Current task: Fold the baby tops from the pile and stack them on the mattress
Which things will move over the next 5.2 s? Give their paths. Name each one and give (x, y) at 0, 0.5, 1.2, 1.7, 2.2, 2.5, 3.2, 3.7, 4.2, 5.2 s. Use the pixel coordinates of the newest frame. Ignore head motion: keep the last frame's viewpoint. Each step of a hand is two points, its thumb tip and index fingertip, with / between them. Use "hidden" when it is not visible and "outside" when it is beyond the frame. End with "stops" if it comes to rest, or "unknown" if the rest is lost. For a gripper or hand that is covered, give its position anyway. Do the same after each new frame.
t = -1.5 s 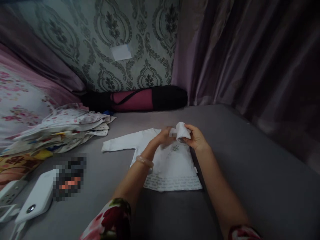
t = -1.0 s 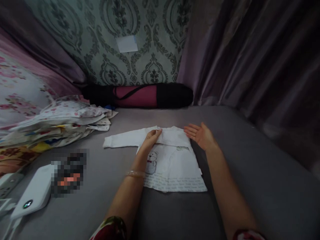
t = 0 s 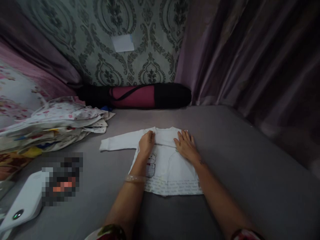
white baby top with bear print: (167, 158) (167, 157) (164, 159) (160, 159) (160, 160) (160, 158) (160, 157) (162, 157) (164, 158) (165, 158)
left hand: (154, 134)/(154, 134) (152, 134)/(151, 134) (154, 136)/(152, 135) (134, 137)/(135, 137) (105, 142)/(100, 144) (106, 143)/(102, 146) (102, 133)/(102, 131) (124, 122)/(126, 120) (141, 121)/(146, 125) (146, 143)/(146, 132)
right hand: (175, 139)/(179, 132) (176, 140)/(181, 132) (159, 141)/(163, 133) (155, 140)/(158, 131) (149, 142)/(153, 135) (141, 135)/(144, 129) (136, 138)/(142, 129) (140, 134)/(142, 127) (163, 131)/(158, 130) (176, 138)/(173, 126)

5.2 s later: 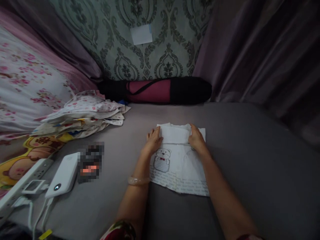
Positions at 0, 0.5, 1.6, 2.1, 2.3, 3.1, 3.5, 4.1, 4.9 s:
left hand: (161, 139)/(160, 128) (164, 134)/(165, 127) (168, 136)/(162, 128) (167, 135)/(161, 128) (165, 135)/(160, 127) (154, 132)/(150, 126) (151, 134)/(149, 126) (148, 133)/(148, 126) (157, 134)/(158, 126)
right hand: (192, 136)/(189, 124) (168, 137)/(167, 129) (181, 135)/(184, 127) (183, 134)/(188, 127) (184, 135)/(192, 128) (181, 132)/(182, 124) (174, 135)/(174, 128) (161, 134)/(162, 126) (170, 132)/(173, 124)

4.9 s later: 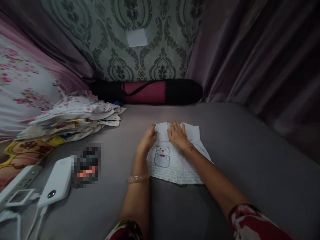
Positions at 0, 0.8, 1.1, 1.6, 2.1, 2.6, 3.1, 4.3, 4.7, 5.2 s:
white baby top with bear print: (177, 152) (177, 151) (178, 152) (180, 154) (180, 153) (180, 138) (177, 135) stops
left hand: (156, 133)/(156, 125) (164, 142)/(158, 131) (155, 153)/(151, 143) (152, 175)/(154, 160) (150, 162)/(153, 159) (157, 129)/(157, 128) (156, 127)/(154, 127) (177, 133)/(174, 126) (178, 134)/(176, 127) (174, 133)/(170, 126)
right hand: (168, 130)/(170, 123) (202, 149)/(203, 144) (207, 162)/(205, 153) (223, 188)/(209, 173) (216, 166)/(212, 164) (205, 132)/(202, 130) (200, 131)/(198, 127) (179, 135)/(176, 127) unknown

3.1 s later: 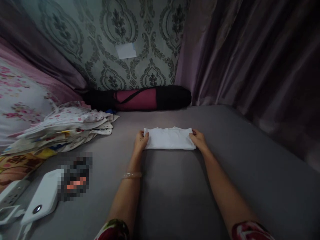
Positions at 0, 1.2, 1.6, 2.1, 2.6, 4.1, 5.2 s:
left hand: (148, 132)/(146, 133) (167, 137)/(165, 131) (169, 138)/(167, 132) (165, 137)/(161, 131) (155, 135)/(149, 130) (141, 132)/(142, 127) (146, 138)/(142, 143)
right hand: (190, 134)/(189, 130) (169, 139)/(167, 132) unknown

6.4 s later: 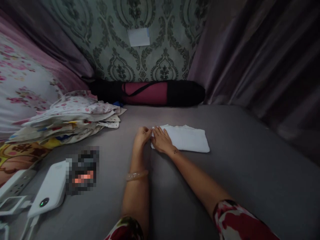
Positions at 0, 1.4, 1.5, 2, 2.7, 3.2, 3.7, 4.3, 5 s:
white baby top with bear print: (179, 139) (178, 138) (179, 138) (181, 139) (186, 125) (184, 140) (182, 145) (180, 143) (179, 142)
left hand: (152, 130)/(152, 135) (168, 131)/(164, 126) (164, 130)/(163, 126) (159, 130)/(161, 125) (161, 121)/(161, 119) (159, 138)/(161, 136) (153, 152)/(161, 153) (177, 140)/(175, 132) (176, 141)/(170, 132)
right hand: (152, 137)/(153, 129) (191, 134)/(191, 128) (196, 132)/(195, 127) (200, 131)/(198, 129) (214, 122)/(212, 120) (211, 142)/(206, 139) (215, 156)/(203, 156) (179, 142)/(177, 132) (182, 141)/(183, 133)

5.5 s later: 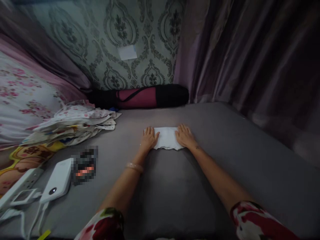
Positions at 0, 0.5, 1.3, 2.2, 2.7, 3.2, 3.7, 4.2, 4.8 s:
left hand: (159, 133)/(154, 127) (150, 134)/(149, 130) (146, 132)/(146, 132) (172, 140)/(169, 132) (163, 135)/(157, 129) (146, 126)/(149, 126) (136, 126)/(140, 127) (139, 126)/(143, 127) (160, 135)/(160, 130)
right hand: (176, 132)/(178, 126) (181, 129)/(180, 126) (190, 128)/(188, 126) (188, 125)/(185, 125) (174, 131)/(178, 126) (160, 133)/(161, 127) (152, 132)/(154, 127) (144, 133)/(147, 127) (162, 134)/(163, 127)

